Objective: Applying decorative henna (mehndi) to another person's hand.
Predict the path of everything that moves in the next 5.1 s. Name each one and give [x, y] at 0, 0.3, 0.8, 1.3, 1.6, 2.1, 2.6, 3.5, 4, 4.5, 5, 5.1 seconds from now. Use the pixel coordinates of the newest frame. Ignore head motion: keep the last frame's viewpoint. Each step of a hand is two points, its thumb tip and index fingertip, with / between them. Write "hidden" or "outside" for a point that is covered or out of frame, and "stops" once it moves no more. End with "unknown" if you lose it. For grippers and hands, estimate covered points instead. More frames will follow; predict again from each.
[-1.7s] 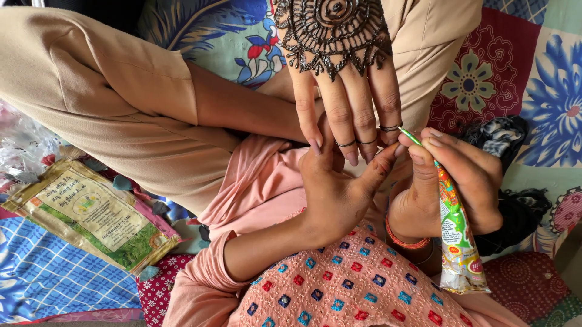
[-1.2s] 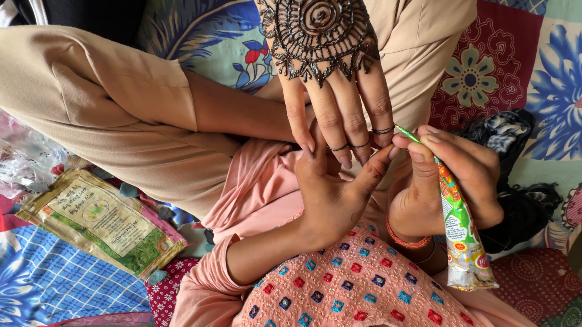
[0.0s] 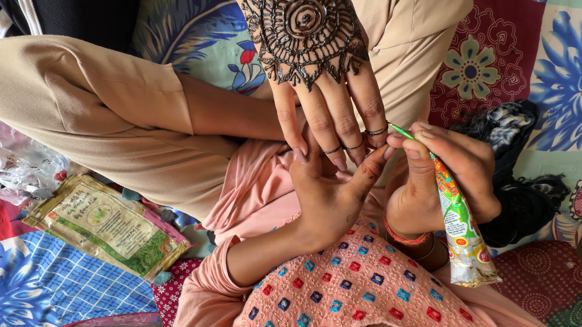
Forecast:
colorful henna cone: [455, 208] [453, 210] [452, 212] [469, 228] [478, 217] [437, 217] [431, 215] [433, 211] [434, 211] [432, 210] [524, 165] [522, 152]
left hand: [383, 152]/[359, 129] [384, 152]/[356, 127] [383, 151]/[356, 129] [385, 151]/[357, 128] [384, 152]/[355, 127] [379, 154]/[351, 133] [381, 156]/[362, 138] [381, 154]/[356, 133] [380, 154]/[353, 133] [379, 153]/[352, 134] [383, 155]/[346, 124] [384, 157]/[348, 125]
right hand: [424, 132]/[430, 129] [425, 137]/[432, 133] [425, 141]/[433, 134] [440, 190]/[439, 178] [461, 173]/[464, 162] [412, 158]/[418, 148] [406, 150]/[417, 143] [407, 144]/[416, 141] [410, 143]/[418, 141] [407, 145]/[416, 139] [482, 133]/[485, 127] [472, 124]/[471, 117]

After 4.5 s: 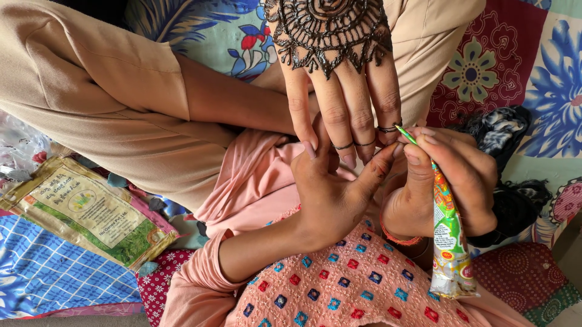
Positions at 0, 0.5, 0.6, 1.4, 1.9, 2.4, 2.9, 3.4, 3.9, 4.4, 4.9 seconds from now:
colorful henna cone: [446, 213] [544, 171] [546, 157] [521, 151] [513, 151] [513, 151] [510, 152] [515, 149] [519, 142] [527, 138] [530, 132]
left hand: [390, 150]/[363, 130] [395, 153]/[359, 119] [395, 155]/[360, 119] [392, 156]/[366, 136] [390, 156]/[367, 137] [392, 156]/[372, 138] [393, 155]/[370, 136] [395, 157]/[372, 138] [394, 156]/[369, 135] stops
right hand: [424, 143]/[433, 137] [503, 135]/[504, 129] [496, 125]/[493, 118] [432, 135]/[437, 118] [426, 133]/[436, 116] [424, 133]/[435, 115] [421, 140]/[432, 117] [426, 131]/[438, 112] [434, 124]/[446, 108] [446, 118]/[449, 105] [446, 118]/[450, 106]

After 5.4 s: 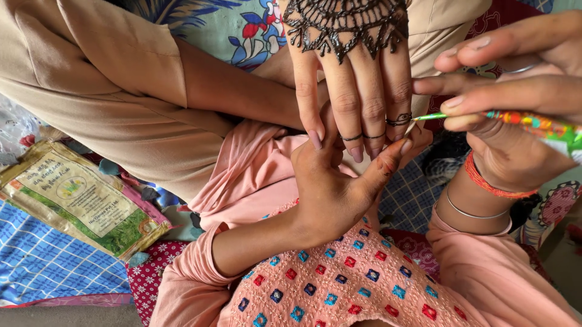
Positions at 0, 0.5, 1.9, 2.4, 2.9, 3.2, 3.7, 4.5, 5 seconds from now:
colorful henna cone: [538, 124] [509, 147] [510, 144] [515, 139] [520, 134] [524, 132] [533, 130] [542, 129] [540, 127]
left hand: [398, 147]/[370, 120] [400, 145]/[377, 126] [400, 144]/[381, 126] [401, 145]/[381, 125] [400, 145]/[381, 125] [399, 146]/[381, 122] [402, 147]/[378, 127] [407, 147]/[374, 118] [406, 146]/[374, 116]
right hand: [461, 114]/[459, 101] [424, 140]/[428, 109] [423, 132]/[431, 104] [428, 128]/[438, 101] [433, 121]/[442, 97] [436, 120]/[446, 96] [446, 111]/[454, 90] [461, 105]/[461, 91] [461, 104]/[458, 90]

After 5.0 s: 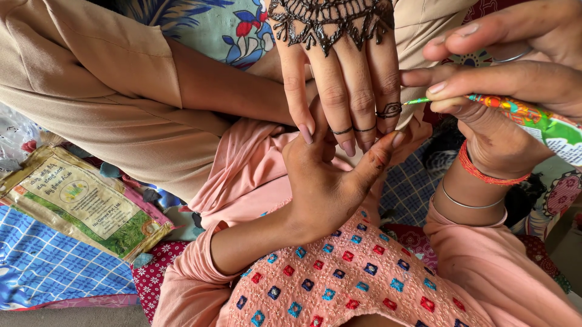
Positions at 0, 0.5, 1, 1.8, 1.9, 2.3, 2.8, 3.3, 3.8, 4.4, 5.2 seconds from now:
colorful henna cone: [524, 114] [524, 112] [519, 115] [511, 123] [510, 121] [516, 119] [516, 117] [528, 110] [527, 181] [443, 223] [534, 123]
left hand: [392, 139]/[359, 110] [393, 141]/[362, 117] [391, 139]/[365, 120] [390, 139]/[365, 121] [390, 139]/[363, 121] [392, 139]/[365, 118] [390, 139]/[367, 121] [392, 140]/[369, 122] [393, 140]/[368, 123] [389, 137]/[359, 114] [391, 140]/[361, 112]
right hand: [445, 94]/[441, 80] [445, 90]/[448, 80] [438, 91]/[442, 78] [423, 108]/[430, 77] [425, 107]/[431, 76] [432, 99]/[439, 79] [436, 91]/[443, 79] [460, 89]/[453, 79] [436, 160]/[449, 139] [393, 187]/[402, 176] [470, 94]/[458, 81]

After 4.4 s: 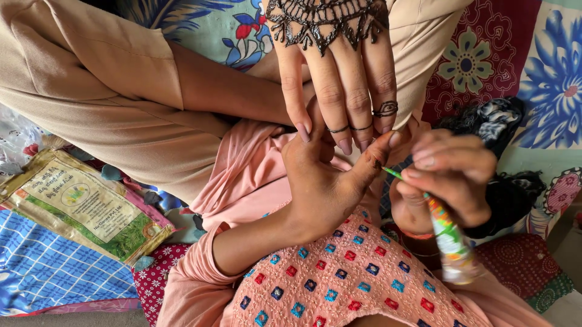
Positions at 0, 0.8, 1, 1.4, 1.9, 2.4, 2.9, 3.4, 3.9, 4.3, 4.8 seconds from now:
colorful henna cone: [443, 223] [531, 124] [522, 129] [517, 108] [518, 107] [517, 108] [514, 107] [515, 109] [513, 105] [513, 102] [515, 101]
left hand: [389, 138]/[359, 116] [391, 140]/[361, 114] [390, 141]/[364, 114] [391, 143]/[369, 122] [392, 144]/[371, 125] [392, 143]/[370, 123] [392, 143]/[373, 125] [391, 143]/[368, 122] [392, 143]/[371, 121] [393, 142]/[369, 120] [389, 141]/[366, 118]
right hand: [392, 188]/[402, 176] [468, 96]/[456, 83] [431, 108]/[439, 93] [418, 108]/[420, 85] [414, 110]/[422, 86] [415, 108]/[422, 84] [416, 108]/[420, 86] [416, 110]/[418, 86] [411, 106]/[416, 82] [413, 101]/[420, 78] [416, 98]/[421, 77]

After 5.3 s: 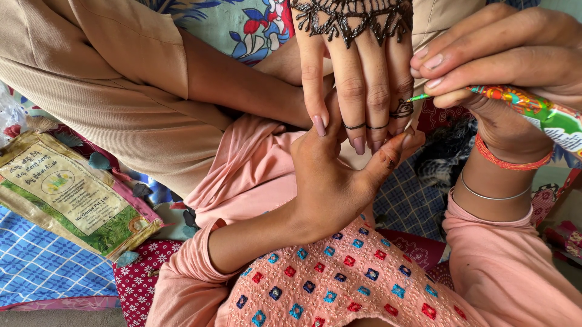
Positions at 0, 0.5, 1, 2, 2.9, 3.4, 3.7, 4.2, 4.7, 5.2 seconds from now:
colorful henna cone: [527, 104] [528, 99] [530, 98] [532, 95] [557, 78] [548, 93] [546, 97] [542, 94] [544, 90] [542, 98]
left hand: [403, 139]/[376, 113] [405, 141]/[382, 118] [401, 140]/[374, 112] [402, 139]/[377, 107] [410, 142]/[382, 103] [410, 143]/[381, 105] stops
right hand: [433, 101]/[437, 80] [437, 92]/[439, 76] [441, 88]/[441, 74] [447, 83]/[444, 72] [477, 82]/[465, 77] [475, 84]/[458, 78] [474, 88]/[457, 79] [471, 86]/[455, 74] [475, 79]/[460, 72] [465, 89]/[452, 81]

